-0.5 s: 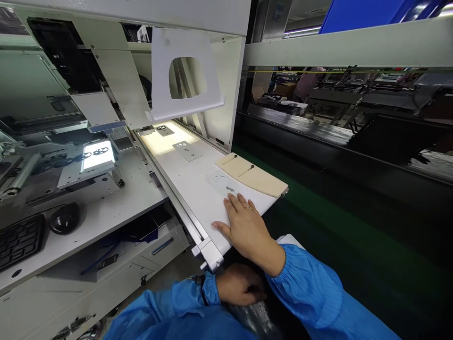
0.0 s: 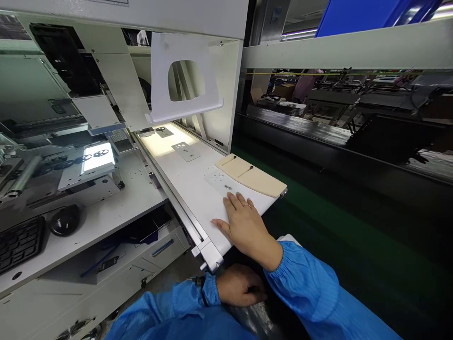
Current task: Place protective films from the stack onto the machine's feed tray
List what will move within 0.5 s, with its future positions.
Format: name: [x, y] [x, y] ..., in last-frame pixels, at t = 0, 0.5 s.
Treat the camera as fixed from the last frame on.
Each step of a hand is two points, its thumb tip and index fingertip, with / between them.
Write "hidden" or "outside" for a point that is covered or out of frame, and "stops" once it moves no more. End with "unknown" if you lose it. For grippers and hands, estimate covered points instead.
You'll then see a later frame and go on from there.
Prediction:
right hand: [212, 219]/[224, 197] [260, 266]/[255, 244]

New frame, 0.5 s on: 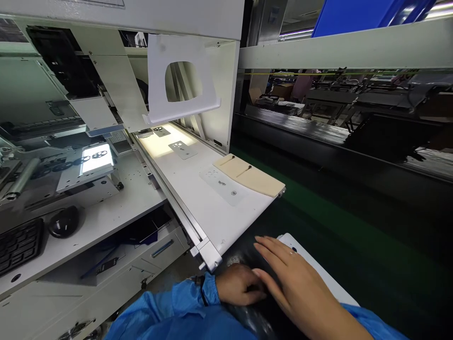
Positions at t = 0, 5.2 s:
translucent phone-shaped protective film: [313, 267] [240, 206]
right hand: [258, 264]/[253, 243] [256, 250]/[247, 229]

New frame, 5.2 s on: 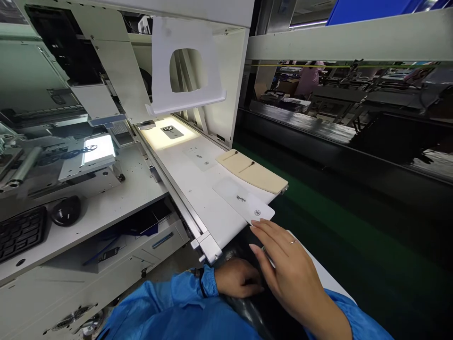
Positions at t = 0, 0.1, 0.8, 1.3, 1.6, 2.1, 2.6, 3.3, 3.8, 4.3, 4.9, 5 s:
translucent phone-shaped protective film: [243, 201] [246, 201] [246, 201] [233, 192] [229, 187] [229, 185] [227, 181] [225, 179] [220, 176] [217, 172] stops
right hand: [257, 245]/[249, 224] [280, 243]/[256, 219] [275, 228]/[259, 230] [227, 227]/[224, 206] [229, 202]/[223, 195] [231, 199]/[226, 193] [224, 202]/[225, 190] [222, 200]/[224, 189] [210, 195]/[212, 182] [237, 218]/[230, 205] [313, 282]/[306, 270] [309, 283]/[304, 266]

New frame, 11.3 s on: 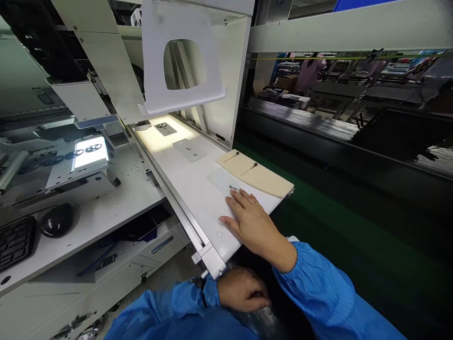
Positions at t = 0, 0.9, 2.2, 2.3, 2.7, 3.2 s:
translucent phone-shaped protective film: [231, 188] [219, 178] stops
right hand: [219, 217]/[226, 197] [300, 273]/[291, 260] [303, 285]/[304, 265] [302, 285]/[303, 265] [305, 283]/[303, 262] [307, 286]/[307, 264]

